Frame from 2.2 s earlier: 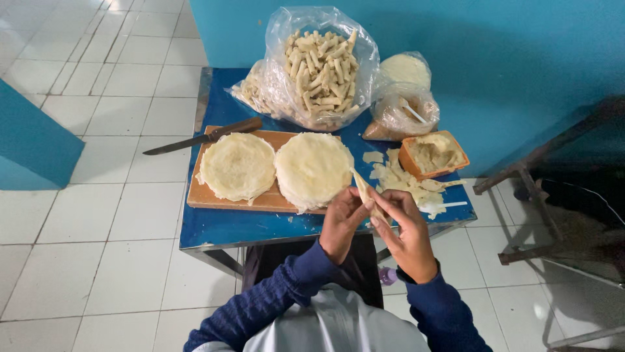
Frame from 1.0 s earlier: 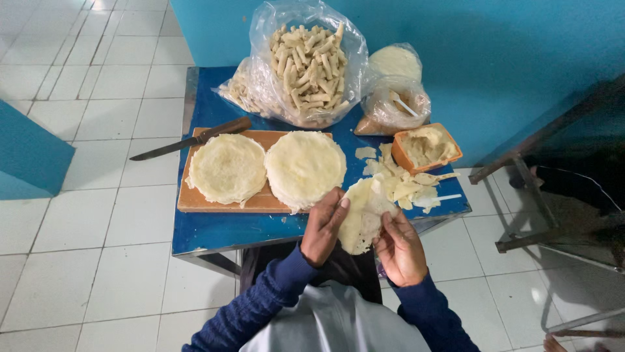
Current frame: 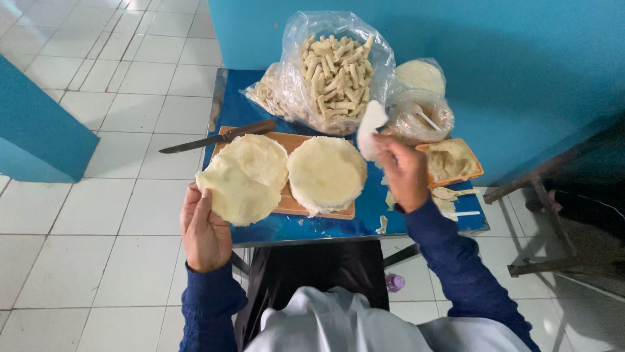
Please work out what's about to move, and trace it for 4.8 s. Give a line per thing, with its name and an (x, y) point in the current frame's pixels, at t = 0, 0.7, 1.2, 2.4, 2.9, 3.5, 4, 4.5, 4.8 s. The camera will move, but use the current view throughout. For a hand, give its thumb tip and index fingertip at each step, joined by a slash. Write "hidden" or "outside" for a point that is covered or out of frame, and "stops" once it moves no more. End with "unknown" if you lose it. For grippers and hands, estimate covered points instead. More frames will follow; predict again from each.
thin round pastry wrapper: (237, 193) (237, 195) (259, 193) (294, 211) (292, 208) (298, 207) (298, 186) (297, 212) (299, 218)
thin round pastry wrapper: (370, 130) (327, 170) (326, 173) (328, 168) stops
left hand: (203, 191)/(209, 180) (211, 192)/(217, 183) (240, 190)/(249, 183) (291, 211)/(291, 202) (291, 212)/(291, 204) (279, 205)/(288, 200) (295, 210)/(294, 206) (286, 202)/(276, 205) (296, 204)/(280, 195)
right hand: (379, 153)/(373, 142) (321, 209)/(317, 186) (309, 191)/(302, 157) (297, 200)/(295, 203) (299, 207)/(296, 205) (314, 193)/(305, 196) (302, 201)/(309, 181) (306, 196)/(301, 181) (310, 199)/(298, 196)

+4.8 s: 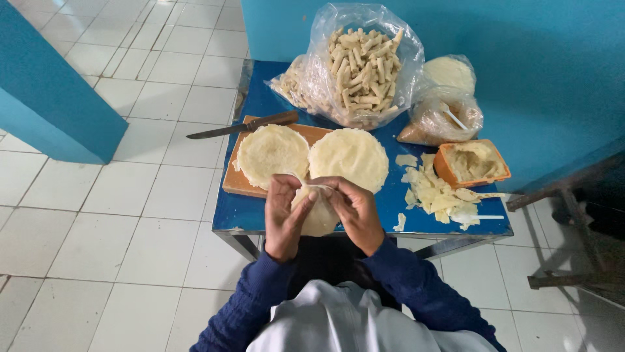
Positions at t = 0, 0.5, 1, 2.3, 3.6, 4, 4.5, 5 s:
thin round pastry wrapper: (316, 210) (306, 209) (251, 187) (314, 149) (405, 195) stops
thin round pastry wrapper: hidden (319, 181) (432, 155) (348, 164) stops
left hand: (315, 195)/(300, 186) (262, 187)/(271, 184) (220, 188)/(236, 165) (279, 149)/(303, 127) (405, 188)/(398, 170) (401, 190)/(399, 180) (407, 197)/(404, 187) (406, 197)/(406, 186)
right hand: (329, 192)/(317, 188) (365, 185)/(346, 177) (457, 151)/(449, 138) (364, 154)/(362, 128) (423, 186)/(417, 181) (427, 191)/(421, 189) (422, 193)/(419, 196) (416, 197)/(417, 193)

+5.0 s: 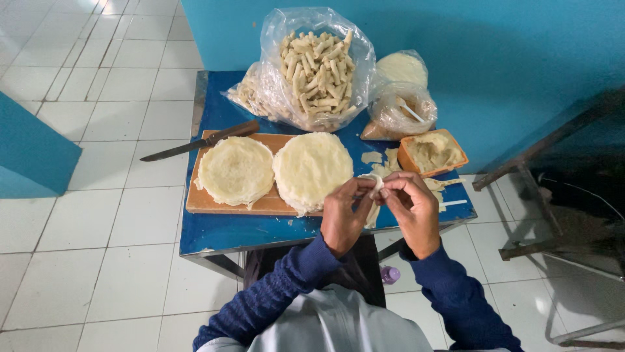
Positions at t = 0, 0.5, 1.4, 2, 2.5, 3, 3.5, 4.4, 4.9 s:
thin round pastry wrapper: (374, 196) (374, 197) (377, 195) (380, 199) (375, 191) (378, 204) (386, 203) (384, 195) (381, 198)
left hand: (374, 194)/(373, 184) (364, 191)/(360, 191) (359, 183)/(357, 184) (382, 193)/(370, 188) (369, 181)/(368, 171) (368, 194)/(370, 176) (384, 179)/(370, 175) (366, 190)/(357, 172) (371, 181)/(368, 176)
right hand: (384, 193)/(384, 189) (389, 194)/(387, 194) (390, 181)/(387, 182) (390, 190)/(390, 188) (386, 193)/(387, 174) (396, 184)/(396, 180) (406, 185)/(402, 185) (410, 181)/(403, 174) (424, 181)/(414, 172)

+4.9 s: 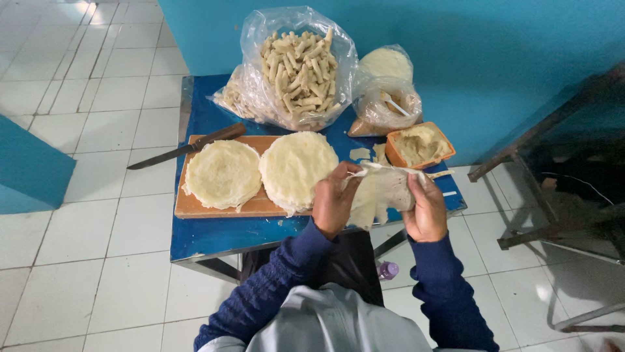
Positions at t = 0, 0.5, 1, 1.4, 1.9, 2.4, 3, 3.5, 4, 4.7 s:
thin round pastry wrapper: (371, 194) (364, 190) (311, 183) (271, 185) (170, 193) (157, 178) (195, 165) (219, 161) (299, 160) (307, 172)
thin round pastry wrapper: hidden hidden (371, 193) (369, 188) (386, 154) (303, 168) (302, 169) (304, 169) hidden hidden
left hand: (360, 178)/(357, 172) (338, 163)/(339, 165) (283, 154)/(295, 157) (229, 155)/(241, 155) (153, 162)/(165, 165) (153, 163)/(146, 154) (188, 149)/(182, 134) (212, 139)/(207, 123) (291, 144)/(290, 123) (289, 160)/(296, 137)
right hand: (414, 175)/(404, 166) (406, 190)/(386, 181) (410, 191)/(394, 179) (412, 180)/(393, 172) (407, 131)/(393, 126) (309, 192)/(290, 172) (301, 197)/(291, 175) (278, 181)/(281, 177) (334, 151)/(326, 142) (330, 149)/(336, 149)

